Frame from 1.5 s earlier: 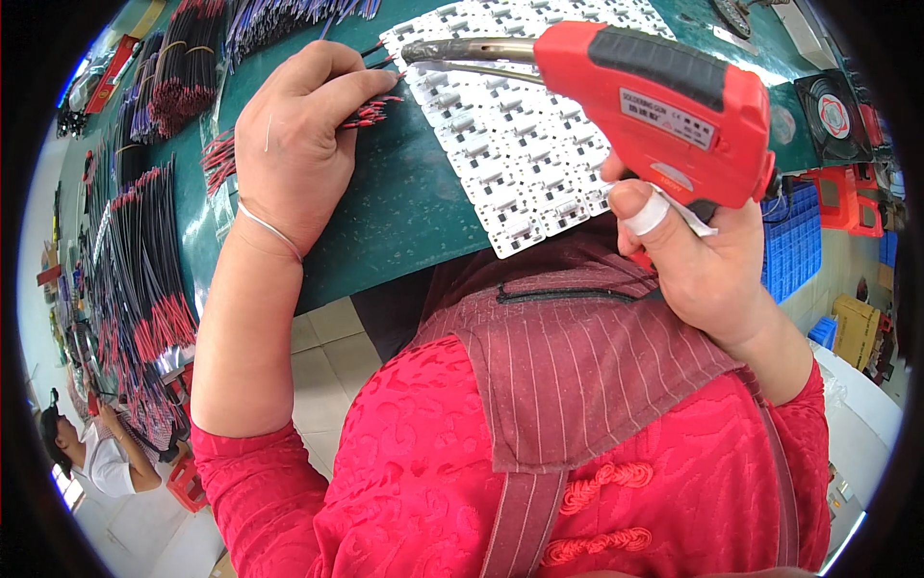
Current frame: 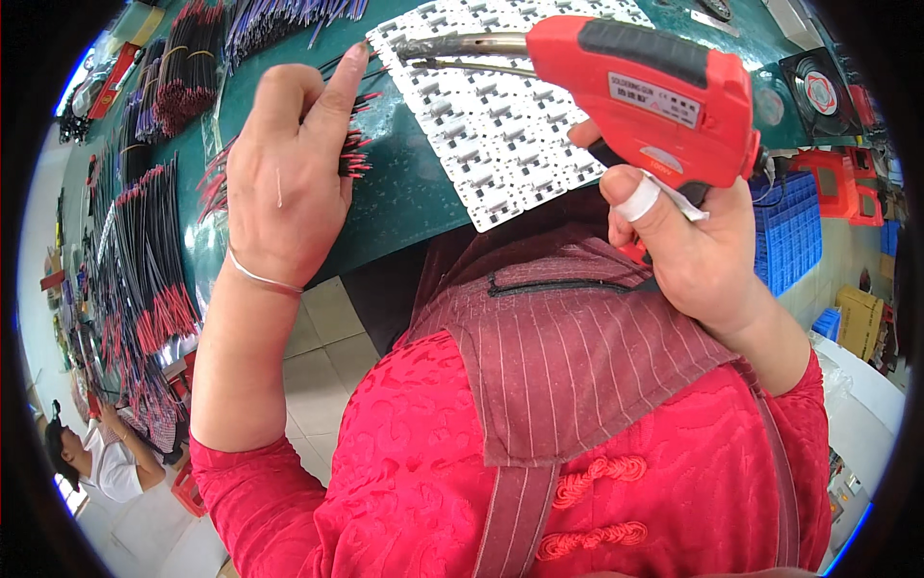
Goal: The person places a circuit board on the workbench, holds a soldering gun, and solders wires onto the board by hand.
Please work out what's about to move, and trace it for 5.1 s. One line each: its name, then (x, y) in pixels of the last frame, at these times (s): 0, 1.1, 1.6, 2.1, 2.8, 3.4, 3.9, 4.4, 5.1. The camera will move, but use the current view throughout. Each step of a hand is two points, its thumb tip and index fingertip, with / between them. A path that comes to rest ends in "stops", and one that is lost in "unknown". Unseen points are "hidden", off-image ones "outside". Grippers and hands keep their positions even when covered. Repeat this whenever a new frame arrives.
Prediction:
red soldering gun: (638, 98) (632, 108) (623, 106) (619, 104) (635, 105) (621, 107) (633, 102) (656, 108) (666, 125)
handful of black wires with red tips: (351, 150) (378, 140) (378, 141) (376, 141) (358, 131) (356, 132) (355, 134) (350, 159) (371, 169)
left hand: (315, 142)/(373, 60) (357, 129)/(393, 91) (355, 130)/(389, 91) (351, 136)/(390, 89) (339, 120)/(379, 87) unknown
right hand: (607, 183)/(598, 134) (614, 192)/(604, 149) (600, 188)/(596, 144) (596, 188)/(591, 156) (610, 189)/(600, 151) (601, 191)/(594, 155) (605, 191)/(596, 146) (630, 195)/(618, 151) (643, 206)/(631, 159)

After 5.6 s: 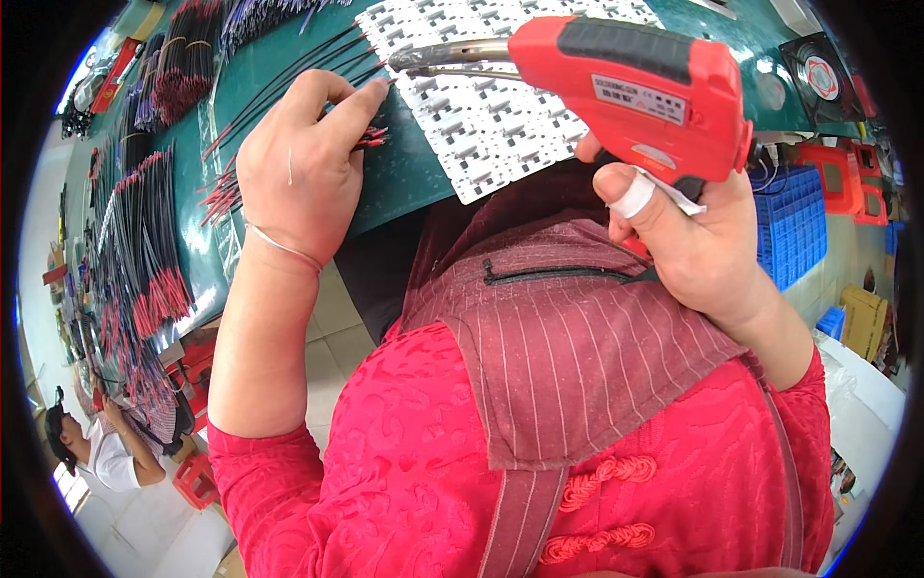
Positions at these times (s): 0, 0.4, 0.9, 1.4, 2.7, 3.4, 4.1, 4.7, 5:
handful of black wires with red tips: (365, 137) (367, 137) (366, 138) (348, 123) (338, 116) (347, 123) stops
left hand: (344, 129)/(383, 86) (346, 132)/(382, 85) (343, 132)/(381, 86) (337, 121)/(375, 84) (340, 107)/(372, 81) (344, 115)/(377, 86) (342, 115)/(377, 87) stops

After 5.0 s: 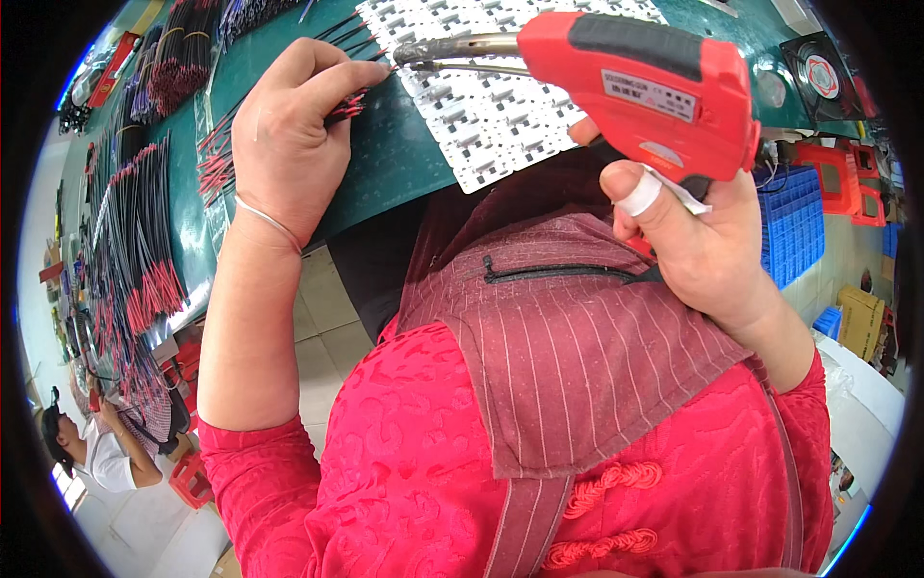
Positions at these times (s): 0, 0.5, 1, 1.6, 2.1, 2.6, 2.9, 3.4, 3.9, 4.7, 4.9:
red soldering gun: (635, 88) (631, 89) (648, 87) (659, 89) (670, 91) (669, 95) (673, 100) (674, 102) (662, 110) (650, 112) (647, 111)
handful of black wires with red tips: (345, 108) (350, 111) (351, 113) (298, 163) (359, 153) (367, 144) (374, 149) (364, 146) (380, 147) stops
left hand: (338, 107)/(380, 73) (340, 106)/(382, 75) (330, 106)/(380, 69) (301, 124)/(344, 61) (326, 134)/(376, 53) (343, 136)/(386, 82) (342, 148)/(380, 99) (337, 137)/(377, 81) (349, 136)/(400, 86) (352, 138)/(396, 93) (355, 135)/(397, 93)
right hand: (620, 174)/(604, 128) (615, 175)/(606, 147) (629, 172)/(612, 123) (637, 179)/(623, 129) (646, 177)/(626, 126) (643, 180)/(628, 135) (649, 187)/(628, 131) (650, 188)/(632, 132) (633, 200)/(628, 146) (627, 203)/(618, 153) (628, 206)/(616, 157)

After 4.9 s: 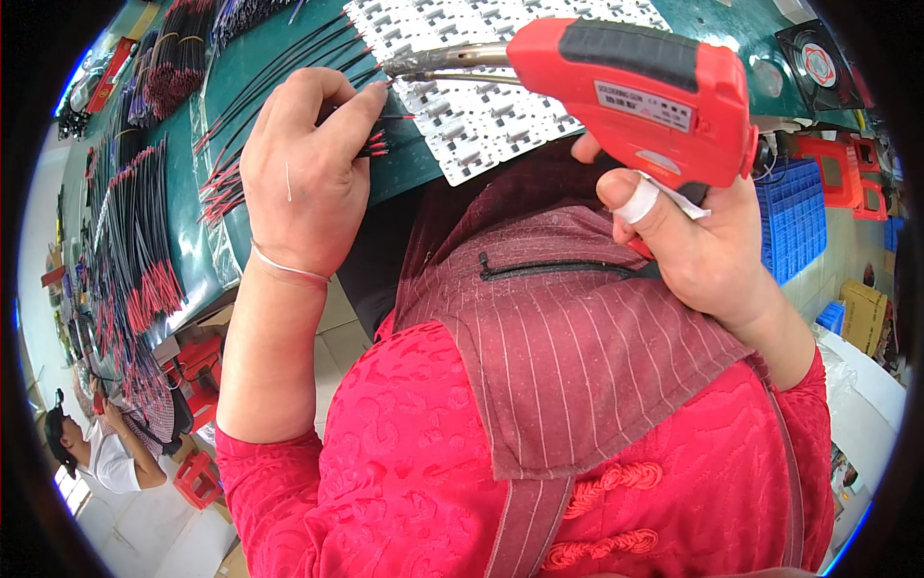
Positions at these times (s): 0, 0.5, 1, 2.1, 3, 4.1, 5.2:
red soldering gun: (630, 95) (646, 92) (637, 94) (658, 92) (669, 109) (655, 121) (665, 118)
handful of black wires with red tips: (370, 144) (369, 143) (343, 132) (349, 141) (359, 177) (373, 170) (371, 168)
left hand: (343, 132)/(382, 89) (343, 131)/(382, 88) (338, 125)/(373, 87) (331, 127)/(370, 87) (335, 155)/(372, 106) (347, 151)/(388, 107) (352, 157)/(387, 108)
right hand: (613, 192)/(600, 143) (615, 185)/(608, 131) (627, 185)/(608, 151) (629, 186)/(613, 134) (643, 194)/(624, 141) (631, 211)/(617, 161) (634, 204)/(621, 159)

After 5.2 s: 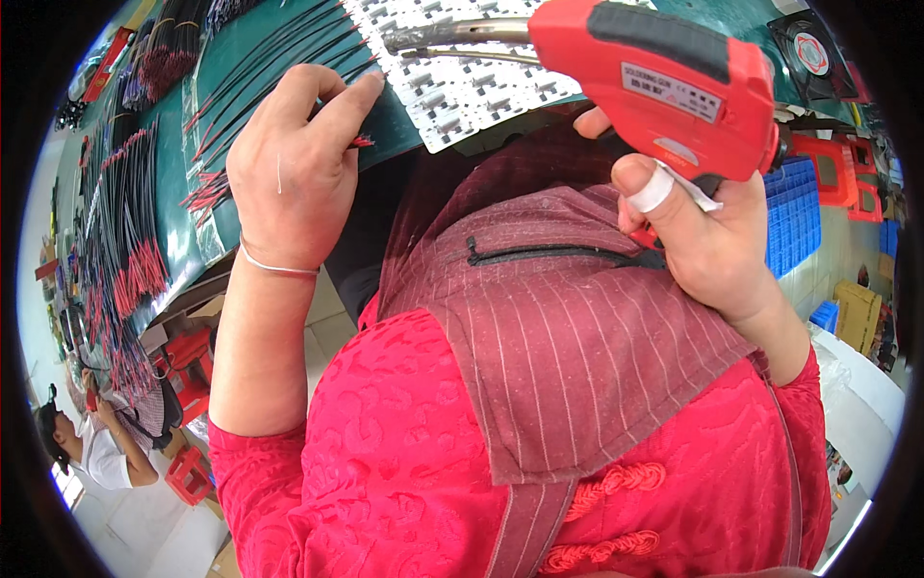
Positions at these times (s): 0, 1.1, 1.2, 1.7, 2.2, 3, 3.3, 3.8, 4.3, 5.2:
red soldering gun: (655, 84) (644, 92) (649, 93) (675, 93) (678, 89) (688, 121) (684, 130) (668, 126) (661, 124) (673, 127)
handful of black wires with red tips: (358, 142) (345, 135) (346, 135) (331, 146) (338, 176) (359, 157) (361, 158) (365, 159) (356, 155) (340, 148)
left hand: (340, 132)/(376, 81) (334, 122)/(376, 83) (336, 120)/(377, 84) (334, 118)/(365, 71) (359, 136)/(374, 85) (335, 143)/(378, 93) (337, 145)/(382, 97) (339, 148)/(385, 101) unknown
right hand: (627, 169)/(612, 126) (628, 181)/(616, 148) (630, 184)/(619, 151) (644, 180)/(627, 131) (645, 168)/(627, 134) (655, 198)/(636, 154) (643, 214)/(633, 160) (637, 211)/(629, 169) stops

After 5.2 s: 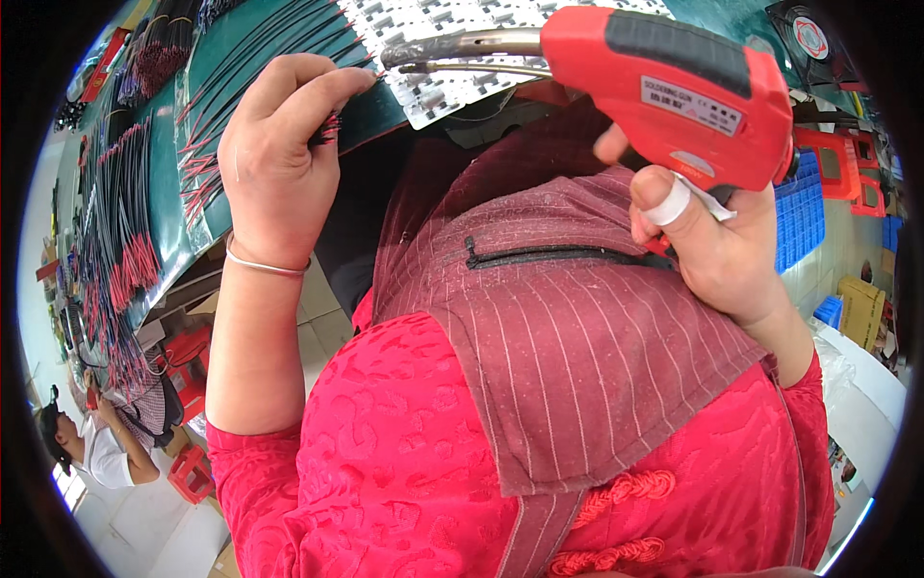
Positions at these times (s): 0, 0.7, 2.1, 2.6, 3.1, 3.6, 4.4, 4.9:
red soldering gun: (671, 94) (660, 105) (702, 108) (718, 116) (730, 131) (717, 136) (693, 131) (708, 128)
handful of black wires with red tips: (326, 130) (331, 131) (347, 173) (364, 166) (361, 167) (376, 157) (378, 158) hidden
left hand: (324, 109)/(360, 77) (330, 114)/(366, 80) (348, 136)/(382, 70) (329, 148)/(375, 92) (329, 151)/(378, 86) (353, 146)/(395, 100) (352, 139)/(399, 97) unknown
right hand: (637, 182)/(621, 136) (632, 193)/(622, 150) (657, 197)/(654, 131) (674, 203)/(663, 140) (691, 208)/(671, 142) (681, 222)/(665, 137) (664, 216)/(651, 165) (671, 214)/(656, 159)

